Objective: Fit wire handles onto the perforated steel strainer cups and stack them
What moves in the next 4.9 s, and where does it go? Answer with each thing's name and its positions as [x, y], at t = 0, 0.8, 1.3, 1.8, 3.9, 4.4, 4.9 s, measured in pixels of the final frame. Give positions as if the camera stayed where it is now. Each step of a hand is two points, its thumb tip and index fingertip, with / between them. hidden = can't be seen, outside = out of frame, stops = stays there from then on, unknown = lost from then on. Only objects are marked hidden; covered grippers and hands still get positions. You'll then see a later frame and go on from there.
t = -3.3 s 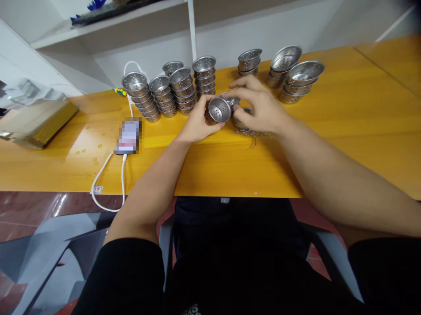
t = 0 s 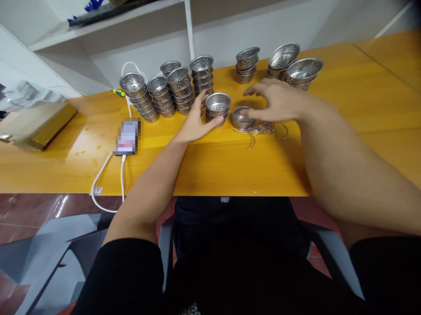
perforated steel strainer cup: [243, 118] [220, 98] [215, 99] [215, 101] [217, 90] stops
perforated steel strainer cup: [304, 71] [304, 71] [304, 71] [304, 71] hidden [309, 22] [221, 93]
perforated steel strainer cup: [294, 86] [294, 86] [294, 86] [294, 86] hidden [281, 43] [209, 108]
left hand: [219, 122]/[207, 87] [224, 117]/[219, 80] [222, 117]/[218, 81] [222, 119]/[218, 83] [211, 110]/[203, 101] [212, 103]/[204, 79] [225, 115]/[218, 83]
right hand: [236, 114]/[241, 96] [214, 117]/[208, 103] [223, 112]/[214, 105] [223, 113]/[211, 99] unknown

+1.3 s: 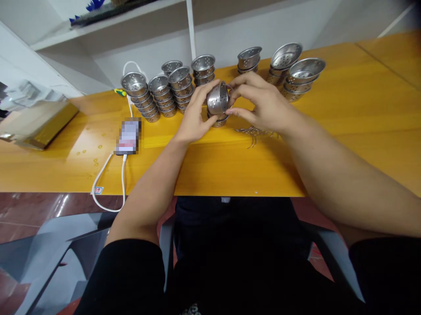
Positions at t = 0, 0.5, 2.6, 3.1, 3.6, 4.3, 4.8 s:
perforated steel strainer cup: [218, 98] [218, 101] [220, 89] stops
perforated steel strainer cup: [306, 70] [306, 70] hidden [314, 20] [224, 93] [217, 105] [204, 92]
perforated steel strainer cup: [298, 86] [298, 86] hidden [284, 42] [212, 107] [204, 110] [193, 104]
left hand: [223, 117]/[220, 81] [224, 119]/[220, 82] [212, 110]/[205, 101] [214, 103]/[206, 79] [228, 114]/[220, 82] [223, 124]/[217, 92] [207, 104]/[203, 90]

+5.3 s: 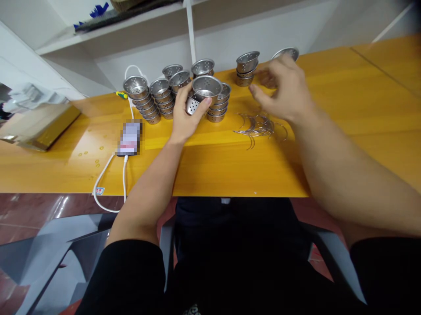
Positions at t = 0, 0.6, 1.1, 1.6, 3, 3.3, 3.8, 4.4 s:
perforated steel strainer cup: [206, 88] [238, 73] [232, 89] [231, 88] [230, 80] stops
perforated steel strainer cup: [194, 104] [206, 116] [213, 120] [211, 117] [213, 114] [216, 117] [214, 121] [210, 109]
left hand: [205, 104]/[198, 82] [216, 122]/[207, 87] [226, 129]/[223, 91] [225, 130]/[214, 93] [215, 132]/[215, 105] [218, 135]/[218, 106] [219, 137]/[218, 112] [217, 118]/[208, 107]
right hand: [250, 88]/[248, 77] [230, 99]/[226, 72] [228, 104]/[222, 98] [224, 112]/[223, 79] [222, 126]/[220, 124] [218, 129]/[219, 126] [222, 130]/[228, 130] [243, 131]/[245, 127]

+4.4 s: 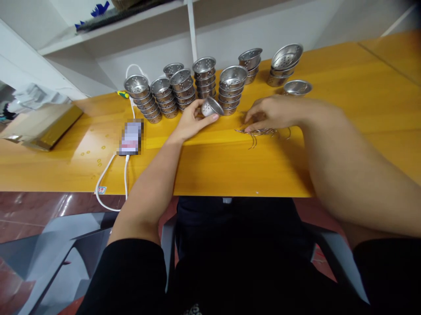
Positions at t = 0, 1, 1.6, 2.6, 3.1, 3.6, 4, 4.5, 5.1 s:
perforated steel strainer cup: [233, 77] [233, 77] [231, 67] [226, 59] stops
perforated steel strainer cup: [211, 108] [232, 65] [234, 56] [227, 48] stops
perforated steel strainer cup: [250, 57] [250, 57] hidden [248, 59] [241, 86] [215, 111] [220, 107] [219, 104] [220, 101]
perforated steel strainer cup: [251, 69] hidden hidden [245, 73] [237, 98] [227, 108] [215, 120] stops
perforated steel strainer cup: [250, 79] hidden hidden [244, 81] [236, 106] [227, 116] [217, 127] stops
left hand: [218, 117]/[210, 105] [219, 115]/[215, 106] [219, 119]/[216, 109] [219, 123]/[217, 112] [222, 121]/[216, 105] [225, 128]/[219, 102] [227, 121]/[222, 94] [224, 122]/[219, 91] [224, 118]/[215, 92]
right hand: [245, 129]/[247, 126] [232, 81]/[225, 85] [232, 79]/[232, 73] [248, 78]/[249, 65] [244, 101]/[242, 93] [221, 128]/[218, 121] [226, 118]/[221, 108] [226, 111]/[228, 106] [240, 113]/[238, 97]

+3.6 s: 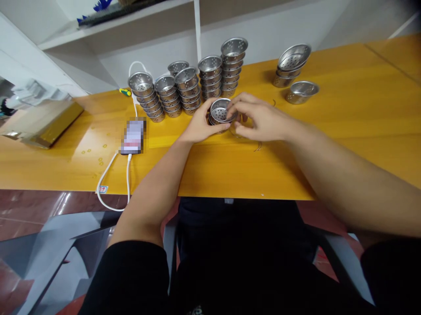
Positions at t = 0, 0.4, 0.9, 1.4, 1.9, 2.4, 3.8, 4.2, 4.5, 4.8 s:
perforated steel strainer cup: [221, 110] [227, 106] [228, 103] [228, 100] [250, 92] [245, 105] stops
perforated steel strainer cup: [233, 108] [222, 120] [222, 120] [222, 120] [222, 115] [226, 105] [222, 99] [234, 103] [253, 84] [243, 95]
perforated steel strainer cup: [233, 116] [224, 127] [224, 127] [224, 127] [224, 127] [224, 127] [224, 127] [224, 127] [221, 121] [222, 113]
left hand: [230, 129]/[224, 102] [232, 122]/[227, 93] [229, 122]/[225, 91] [230, 118]/[221, 92] [228, 132]/[220, 106] [230, 122]/[220, 93] [225, 114]/[212, 92] [230, 122]/[225, 96] [227, 133]/[219, 104] [229, 126]/[216, 96]
right hand: [227, 129]/[223, 121] [232, 119]/[227, 107] [232, 111]/[234, 106] [246, 113]/[244, 96] [244, 101]/[244, 105] [239, 109]/[226, 98] [251, 120]/[260, 114] [234, 121]/[228, 118] [243, 97]/[244, 99] [237, 106]/[235, 105]

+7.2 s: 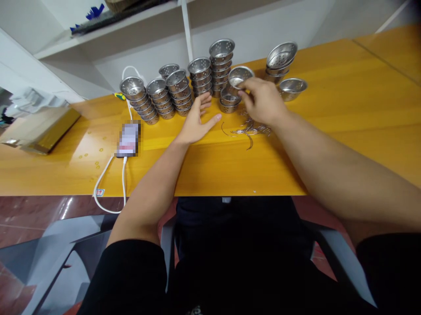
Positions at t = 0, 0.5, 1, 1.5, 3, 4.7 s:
perforated steel strainer cup: [291, 88] [291, 88] [287, 87] [217, 99] [211, 106] [238, 81]
perforated steel strainer cup: [239, 80] [233, 86] stops
left hand: [219, 119]/[210, 94] [218, 120]/[208, 97] [217, 121]/[209, 96] [220, 120]/[211, 82] [217, 120]/[206, 97] [217, 119]/[210, 99]
right hand: [233, 93]/[230, 94] [233, 97]/[230, 88] [287, 88]/[289, 84] [216, 120]/[211, 116] [230, 135]/[233, 128] [270, 95]/[283, 66]

